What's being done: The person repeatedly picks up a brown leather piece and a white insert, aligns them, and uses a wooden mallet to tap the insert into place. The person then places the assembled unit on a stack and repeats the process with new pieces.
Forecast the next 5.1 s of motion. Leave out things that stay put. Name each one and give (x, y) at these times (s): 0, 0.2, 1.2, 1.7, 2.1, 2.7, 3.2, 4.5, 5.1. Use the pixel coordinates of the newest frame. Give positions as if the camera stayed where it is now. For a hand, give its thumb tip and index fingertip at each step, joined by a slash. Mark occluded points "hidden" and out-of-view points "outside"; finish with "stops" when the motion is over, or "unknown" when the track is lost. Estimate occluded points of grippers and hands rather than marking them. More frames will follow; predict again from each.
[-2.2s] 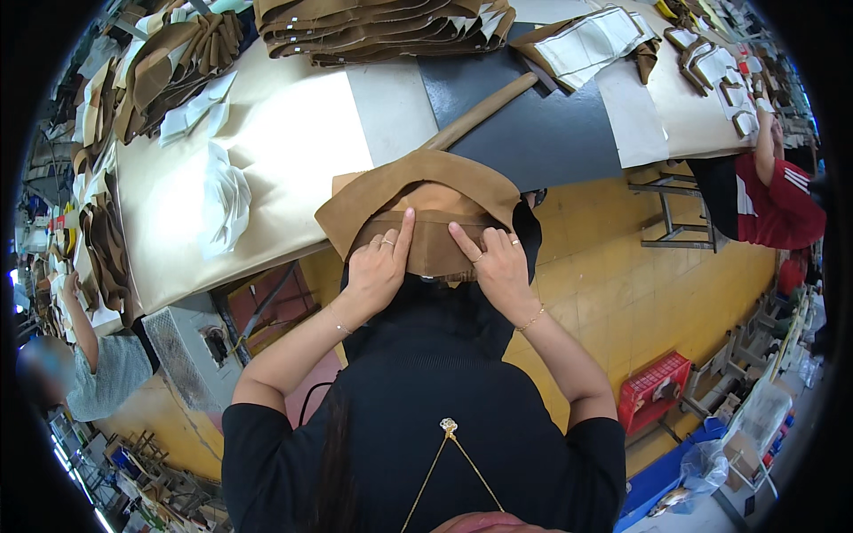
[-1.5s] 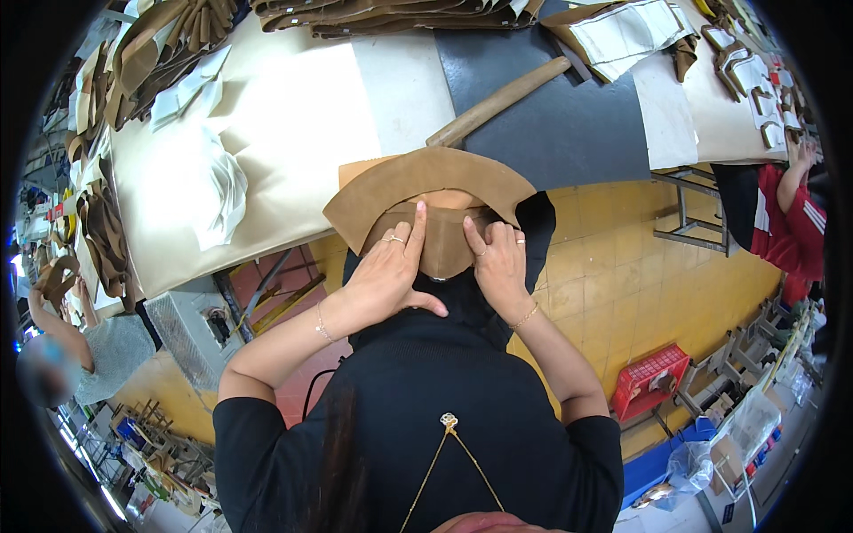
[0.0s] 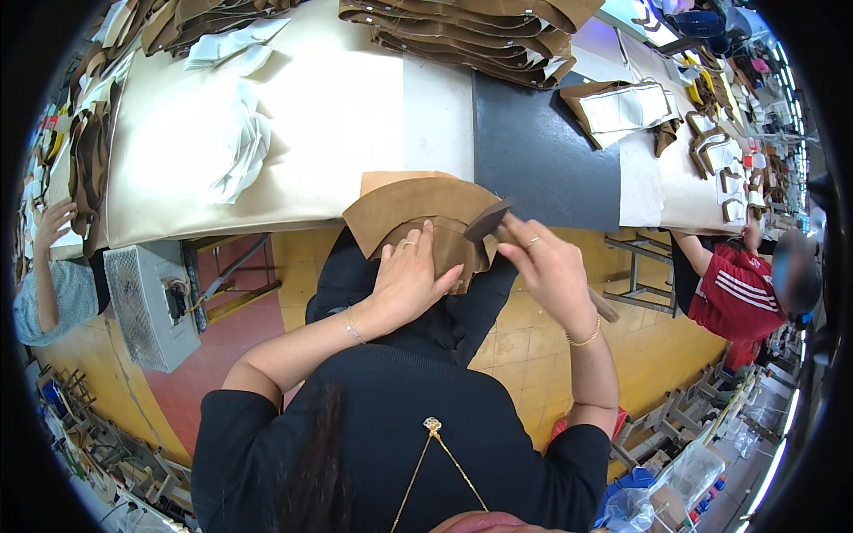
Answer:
wooden-handled hammer: (530, 259) (544, 246) (513, 282) (525, 300) (508, 298) (493, 318) (515, 294) (509, 297) (506, 316)
right hand: (503, 243)/(506, 215) (506, 242)/(508, 199) (480, 267)/(471, 229) (492, 283)/(493, 251) (488, 288)/(475, 256) (471, 310)/(436, 290) (484, 286)/(497, 255) (475, 286)/(454, 249) (466, 298)/(445, 269)

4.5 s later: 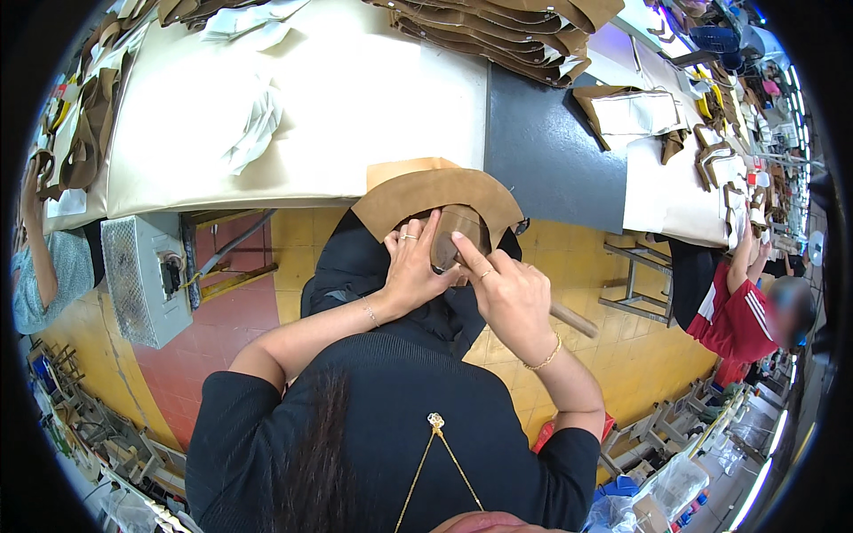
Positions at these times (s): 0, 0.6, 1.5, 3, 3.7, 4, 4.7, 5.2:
curved brown leather piece: (439, 208) (440, 211) (439, 208) (442, 217) outside stops
wooden-handled hammer: (513, 288) (510, 306) (568, 219) (580, 194) stops
left hand: (456, 271)/(434, 211) (454, 267)/(433, 212) (461, 268)/(430, 211) (328, 177)/(332, 179) (280, 9)/(263, 16) (274, 55)/(255, 57) (95, 181)/(86, 179) (124, 211)/(117, 208)
right hand: (478, 276)/(460, 236) (468, 288)/(450, 255) (544, 184)/(548, 158) (560, 254)/(551, 247) (525, 130)/(519, 120) (394, 196)/(395, 187) (396, 186)/(398, 178) (401, 184)/(403, 178)

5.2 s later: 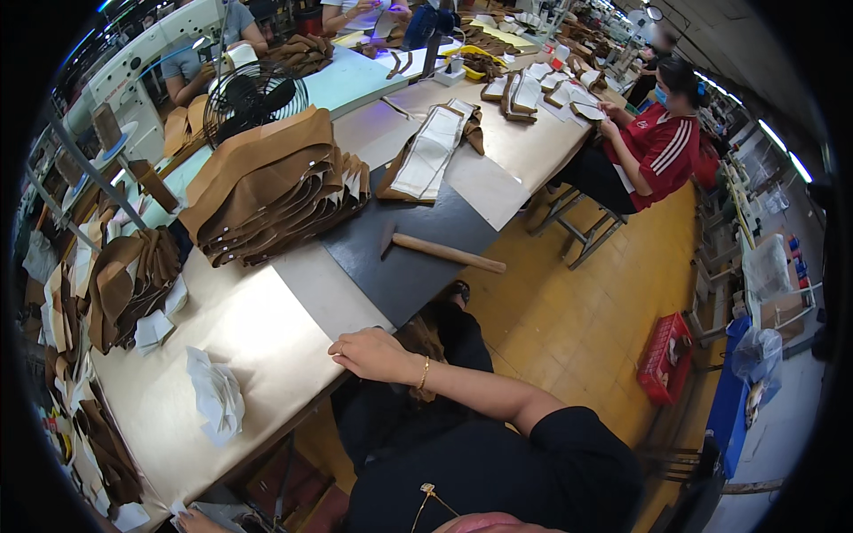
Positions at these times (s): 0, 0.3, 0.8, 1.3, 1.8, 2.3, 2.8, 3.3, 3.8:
brown leather piece with white lining: (428, 153) (428, 153) (428, 153) (426, 152) (421, 119) (365, 6) (331, 61) (432, 210) (432, 210)
brown leather piece with white lining: hidden hidden hidden hidden (432, 165) (419, 174) (409, 178) stops
left hand: (182, 503)/(174, 504) (180, 509)/(173, 512) (129, 354)/(118, 343) (401, 199)/(389, 184) (410, 103)/(398, 83) unknown
right hand: (336, 360)/(335, 354) (335, 361)/(334, 355) (384, 272)/(379, 264) (405, 229)/(420, 200) (404, 229)/(420, 199) (405, 223)/(420, 197) (407, 206)/(413, 199) (473, 349)/(474, 332) (476, 406)/(489, 395)

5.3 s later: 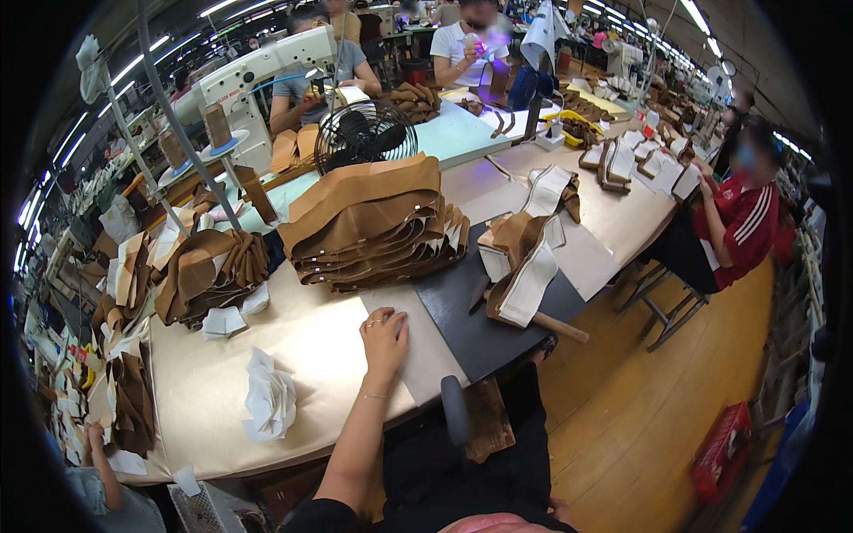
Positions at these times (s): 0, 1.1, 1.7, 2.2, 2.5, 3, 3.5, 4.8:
right hand: (544, 501)/(551, 500) (560, 518)/(554, 521) (545, 518)/(546, 514) (541, 516)/(544, 507) (546, 517)/(550, 505) (555, 522)/(557, 507) (558, 525)/(558, 510) (568, 514)/(571, 493)

